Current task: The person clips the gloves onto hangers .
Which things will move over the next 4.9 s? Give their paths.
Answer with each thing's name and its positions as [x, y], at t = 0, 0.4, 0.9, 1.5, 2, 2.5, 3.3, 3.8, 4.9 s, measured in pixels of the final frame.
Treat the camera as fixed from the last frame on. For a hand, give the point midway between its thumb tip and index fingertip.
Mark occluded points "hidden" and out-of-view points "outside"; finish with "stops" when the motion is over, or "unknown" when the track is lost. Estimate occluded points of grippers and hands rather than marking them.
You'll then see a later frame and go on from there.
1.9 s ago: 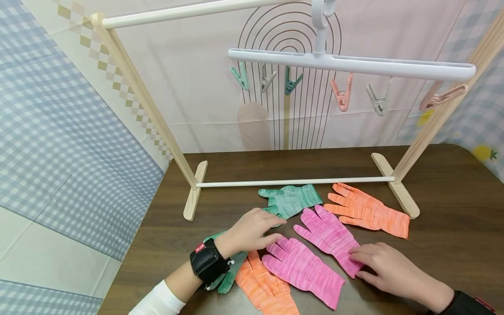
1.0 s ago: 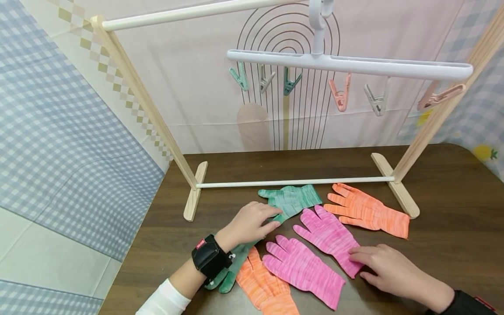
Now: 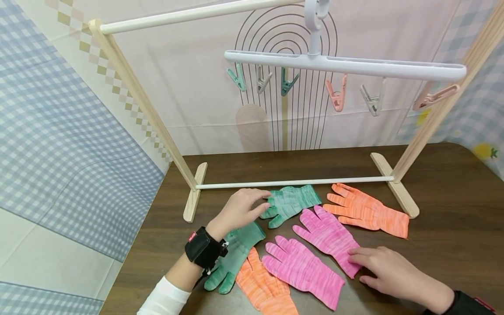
left hand: [272, 200] [269, 192] [269, 183] [264, 171] [256, 160] [254, 148] [239, 128] [240, 122] [230, 114]

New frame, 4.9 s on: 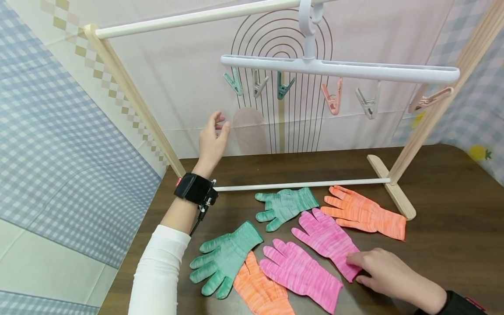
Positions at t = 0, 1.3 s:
left hand: [226, 117] [227, 96]

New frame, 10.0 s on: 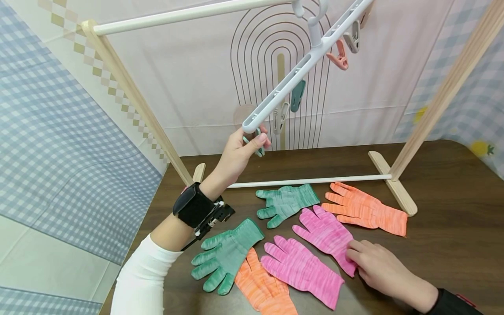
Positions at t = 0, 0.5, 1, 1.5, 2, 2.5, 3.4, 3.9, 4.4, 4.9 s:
pink knit glove: [329, 235] [329, 235] [328, 234] [330, 237] [329, 234] [332, 231] [329, 235] [333, 235] [329, 231] [324, 225]
right hand: [356, 265] [355, 264] [354, 258] [345, 250] [349, 247] [351, 243] [352, 237] [350, 228] [341, 222] [332, 215]

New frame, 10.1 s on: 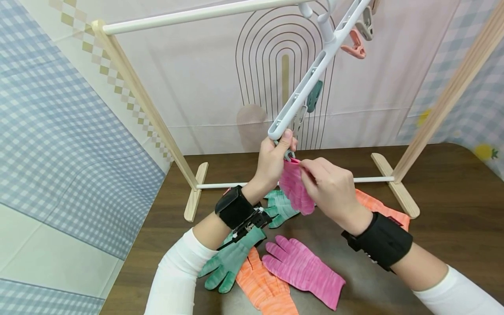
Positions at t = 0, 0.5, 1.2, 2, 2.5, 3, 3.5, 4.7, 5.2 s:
pink knit glove: [296, 186] [301, 187] [299, 189] [300, 191] [300, 184] [299, 181] [296, 180] [291, 179] [290, 178]
right hand: [303, 166] [301, 165] [298, 164] [292, 161] [295, 163] [303, 172] [310, 198] [326, 248] [331, 261]

